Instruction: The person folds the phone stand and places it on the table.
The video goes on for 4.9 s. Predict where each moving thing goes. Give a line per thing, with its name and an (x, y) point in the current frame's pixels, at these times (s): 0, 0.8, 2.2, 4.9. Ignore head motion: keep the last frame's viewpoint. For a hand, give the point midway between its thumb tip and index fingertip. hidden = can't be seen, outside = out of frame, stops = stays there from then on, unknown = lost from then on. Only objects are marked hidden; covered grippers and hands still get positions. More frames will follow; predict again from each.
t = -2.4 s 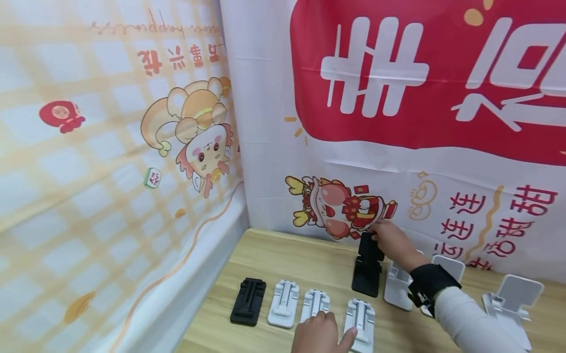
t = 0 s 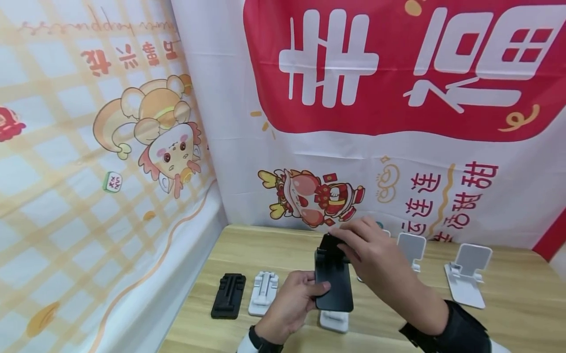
black folding phone stand: (333, 275) (315, 258) (328, 265) (221, 338)
white folding phone stand: (364, 266) (364, 266) (364, 266) (371, 252)
left hand: (326, 278) (308, 260) (318, 264) (222, 318)
right hand: (331, 240) (310, 280) (333, 259) (367, 226)

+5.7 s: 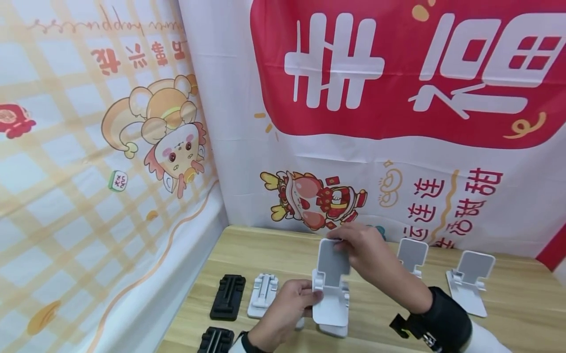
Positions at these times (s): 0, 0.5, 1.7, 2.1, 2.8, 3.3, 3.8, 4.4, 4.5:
white folding phone stand: (332, 281) (323, 268) (329, 275) (324, 279) (311, 269) (318, 273) stops
left hand: (318, 289) (313, 278) (318, 278) (311, 275) (296, 262) (300, 265) (304, 267) (311, 269) (312, 272)
right hand: (328, 242) (317, 240) (322, 242) (317, 256) (308, 260) (321, 262) (322, 266) (320, 270) (319, 271)

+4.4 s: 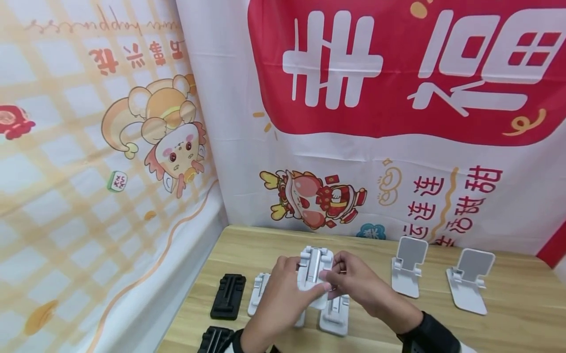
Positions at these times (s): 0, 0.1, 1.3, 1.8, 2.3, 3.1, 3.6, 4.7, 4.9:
white folding phone stand: (315, 273) (316, 273) hidden (252, 349) (254, 343) stops
white folding phone stand: (409, 266) (409, 266) (405, 266) (401, 266) (347, 275) (335, 273) (341, 276) (316, 266) (312, 265)
right hand: (320, 270) (318, 270) (398, 237) (395, 236) (345, 237) (326, 243) (325, 252) (312, 281) (306, 284)

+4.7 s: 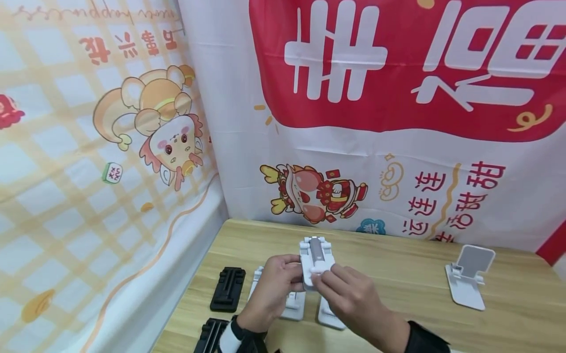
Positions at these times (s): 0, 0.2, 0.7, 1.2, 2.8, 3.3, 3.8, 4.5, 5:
white folding phone stand: (317, 261) (312, 260) (317, 262) (318, 263) (297, 327) (296, 330) (295, 333) (288, 340) (288, 340)
white folding phone stand: (468, 276) (468, 276) (468, 276) (468, 276) (468, 276) (471, 273) (448, 272) (351, 269) (328, 273)
left hand: (303, 262) (298, 260) (299, 259) (303, 259) (295, 325) unknown
right hand: (312, 276) (306, 279) (319, 252) (321, 255) (420, 234) (464, 239) unknown

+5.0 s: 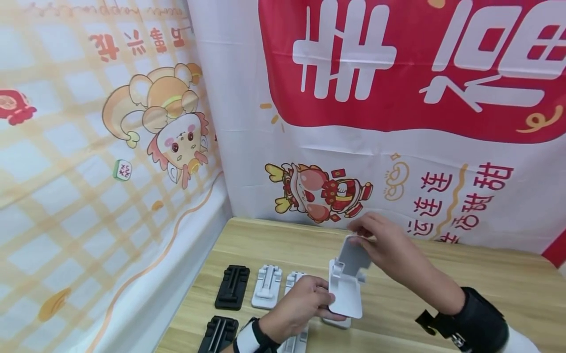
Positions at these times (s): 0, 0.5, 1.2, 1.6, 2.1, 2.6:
white folding phone stand: (348, 276) (346, 267) (342, 272) (323, 255) (322, 254) (329, 259)
left hand: (333, 293) (331, 287) (329, 289) (317, 263) (310, 260) (314, 265)
right hand: (345, 237) (341, 242) (341, 241) (320, 271) (328, 243) (332, 246)

